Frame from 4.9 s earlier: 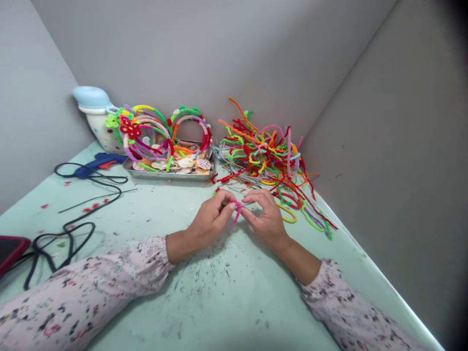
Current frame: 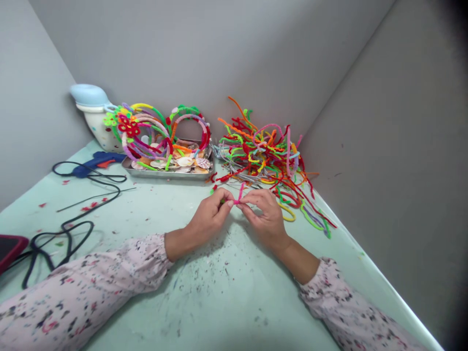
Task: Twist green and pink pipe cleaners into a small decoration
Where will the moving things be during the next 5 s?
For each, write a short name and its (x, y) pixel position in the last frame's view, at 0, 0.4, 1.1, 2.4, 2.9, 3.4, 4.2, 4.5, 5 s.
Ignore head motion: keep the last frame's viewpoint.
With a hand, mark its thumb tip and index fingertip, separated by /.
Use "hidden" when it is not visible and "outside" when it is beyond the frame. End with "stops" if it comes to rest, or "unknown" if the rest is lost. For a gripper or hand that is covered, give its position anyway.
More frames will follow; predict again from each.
right hand: (241, 205)/(239, 202) (240, 206)/(238, 202) (240, 205)/(239, 201) (242, 204)/(239, 205) (243, 204)/(240, 209) (244, 203)/(241, 213) (244, 203)/(242, 214) (245, 202)/(244, 215) (248, 200)/(244, 202)

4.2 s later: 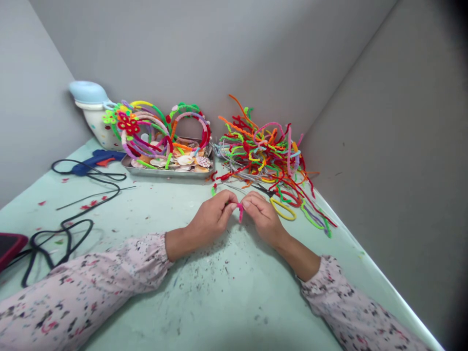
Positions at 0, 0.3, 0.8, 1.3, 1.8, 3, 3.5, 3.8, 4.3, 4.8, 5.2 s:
right hand: (245, 202)/(243, 213) (246, 201)/(244, 214) (248, 199)/(244, 202) (245, 202)/(242, 205) (246, 201)/(243, 203) (240, 205)/(239, 201) (240, 205)/(241, 204) stops

